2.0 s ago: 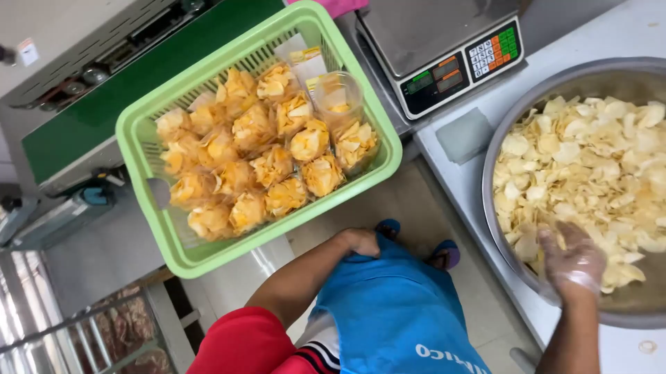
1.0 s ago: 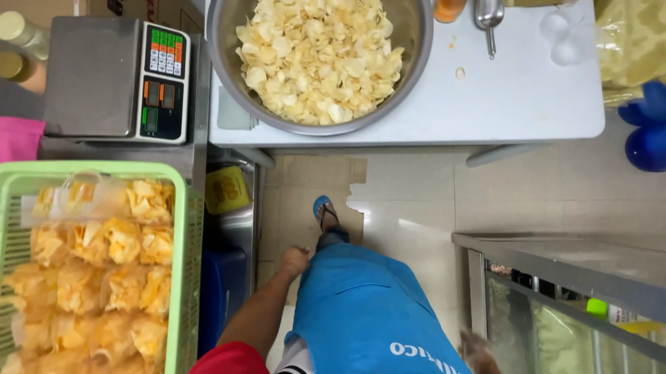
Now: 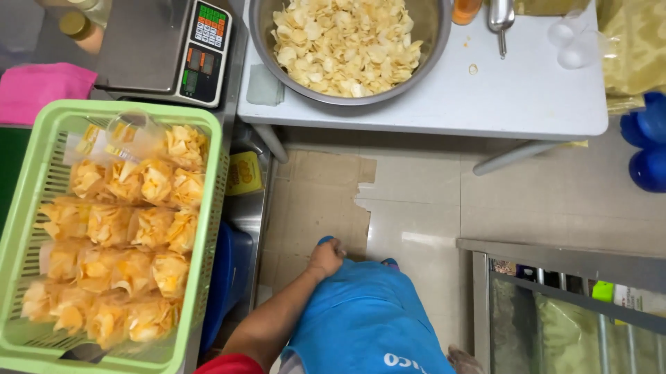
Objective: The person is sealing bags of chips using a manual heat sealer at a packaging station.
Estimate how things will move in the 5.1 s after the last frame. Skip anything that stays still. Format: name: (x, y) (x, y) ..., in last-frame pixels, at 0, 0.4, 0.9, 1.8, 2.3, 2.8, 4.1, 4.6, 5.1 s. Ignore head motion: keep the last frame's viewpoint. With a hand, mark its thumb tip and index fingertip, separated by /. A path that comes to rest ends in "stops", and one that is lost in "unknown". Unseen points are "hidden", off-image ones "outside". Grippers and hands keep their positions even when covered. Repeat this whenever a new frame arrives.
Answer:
gray cloth: (264, 86) (264, 86) (264, 86) (264, 86) (264, 86) (264, 86) (264, 86) (269, 85) (298, 180)
clear plastic glove: (464, 362) (423, 262) (401, 218) (429, 119) (432, 83) (385, 54) (355, 61) stops
left hand: (344, 252)/(340, 244) (366, 226)/(378, 199) (357, 175)/(364, 130) (367, 94)/(356, 72) (368, 59)/(361, 45) (322, 48)/(303, 31) (344, 289)/(346, 294) (316, 274)/(314, 273) (274, 170)/(288, 165)
right hand: (449, 340)/(451, 345) (393, 241)/(397, 231) (399, 189)/(363, 177) (423, 93)/(396, 95) (455, 66)/(425, 71) (452, 68)/(446, 56) (328, 132)/(325, 111) (250, 100)/(254, 75) (289, 170)/(280, 174)

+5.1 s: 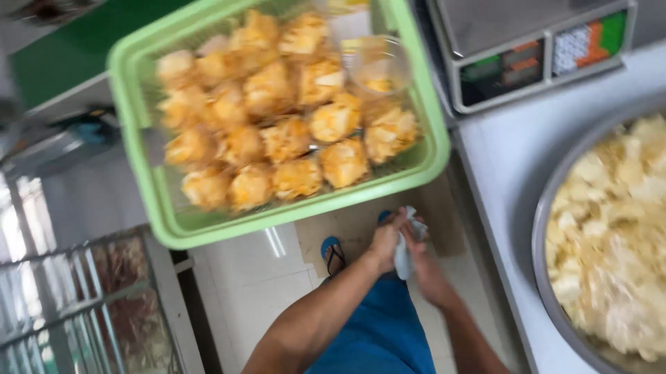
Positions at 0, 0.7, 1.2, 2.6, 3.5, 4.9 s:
gray cloth: (407, 241) (424, 223) (415, 218) (507, 144) hidden hidden
blue manual heat sealer: (60, 149) (60, 149) (60, 149) (60, 149) (60, 149) (79, 190)
left hand: (407, 207)/(420, 215) (434, 199)/(444, 198) (405, 200)/(423, 205) (388, 199)/(421, 194) (194, 329)/(208, 321) (65, 275)/(76, 267)
right hand: (414, 240)/(404, 226) (426, 207)/(431, 187) (435, 213)/(441, 191) (483, 135)/(510, 125) (250, 271)/(267, 273) (94, 206)/(67, 183)

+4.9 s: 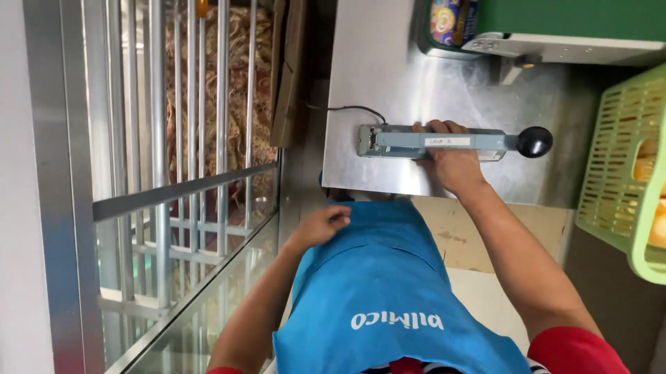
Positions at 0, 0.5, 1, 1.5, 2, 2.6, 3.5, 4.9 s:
blue manual heat sealer: (437, 142) (445, 144) (445, 144) (455, 146) (412, 139) (414, 153) (509, 157) (515, 118)
left hand: (346, 221)/(350, 213) (360, 232)/(359, 228) (403, 191)/(390, 165) (442, 144)/(428, 123) (328, 130)/(328, 129) (338, 149)/(344, 152) (505, 161)/(496, 134) (626, 12)/outside
right hand: (421, 161)/(417, 125) (432, 232)/(420, 221) (497, 252)/(482, 248) (481, 243)/(474, 254) (464, 177)/(482, 150) (450, 175)/(456, 144) outside (583, 19)/outside

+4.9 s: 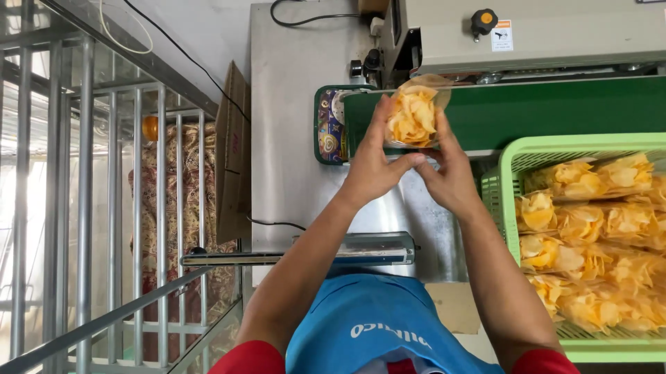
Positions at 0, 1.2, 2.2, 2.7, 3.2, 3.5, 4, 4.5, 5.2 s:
yellow-labeled bag of chips: (414, 113) (406, 101) (417, 102) (412, 110) (411, 142) (415, 140) (418, 143) (419, 146) (421, 148)
left hand: (424, 158)/(385, 95) (410, 122)/(381, 86) (410, 108)/(397, 87) (412, 120)/(406, 113) (414, 138)/(406, 133) (415, 145)/(409, 131) (413, 120)/(416, 109) (415, 123)/(413, 115) (426, 136)/(412, 131)
right hand: (410, 155)/(442, 107) (416, 127)/(432, 102) (425, 109)/(436, 104) (418, 123)/(427, 114) (419, 140)/(428, 127) (425, 138)/(432, 125) (428, 133)/(436, 123) (430, 136)/(438, 126) (430, 127)/(437, 119)

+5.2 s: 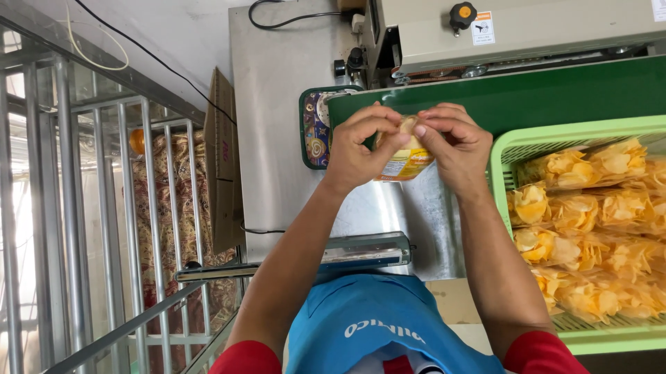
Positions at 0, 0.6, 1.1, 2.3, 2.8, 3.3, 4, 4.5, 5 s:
yellow-labeled bag of chips: (406, 152) (406, 153) (409, 153) (406, 149) (405, 149) (406, 157) (370, 240) (343, 214) (319, 221)
left hand: (410, 140)/(395, 135) (406, 138)/(397, 131) (407, 136)/(406, 118) (400, 127)/(403, 117) (397, 125)/(404, 122) (402, 129)/(408, 116) (353, 215)/(359, 214) (335, 243)/(340, 243) (312, 253)/(316, 251)
right hand: (414, 129)/(421, 120) (411, 140)/(427, 104) (413, 139)/(416, 131) (430, 130)/(432, 121) (428, 126)/(429, 121) (427, 129)/(431, 125) (386, 214)/(384, 215) (365, 245)/(359, 242) (341, 253)/(334, 251)

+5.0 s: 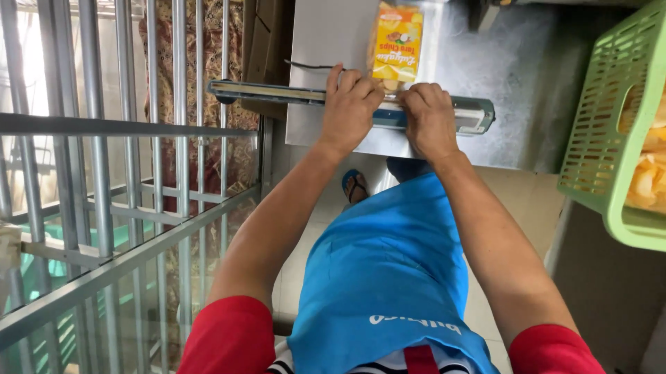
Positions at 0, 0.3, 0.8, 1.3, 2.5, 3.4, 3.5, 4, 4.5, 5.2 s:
blue manual heat sealer: (385, 110) (385, 110) (385, 110) (385, 110) (381, 87) (420, 104) (420, 104) (420, 109) stops
yellow-labeled bag of chips: (396, 47) (398, 50) (397, 55) (396, 54) (390, 33) (396, 44) stops
left hand: (374, 92)/(381, 90) (374, 101)/(379, 100) (379, 116)/(380, 111) (380, 135)/(389, 111) (375, 140)/(389, 116) (379, 138)/(392, 110) stops
right hand: (410, 100)/(403, 94) (411, 111)/(400, 105) (405, 111)/(397, 110) (400, 115)/(398, 112) (385, 114)/(392, 32) (474, 82)/(483, 94) (474, 84)/(483, 98) (472, 86)/(476, 94) (478, 81)/(468, 79) (483, 80)/(469, 78)

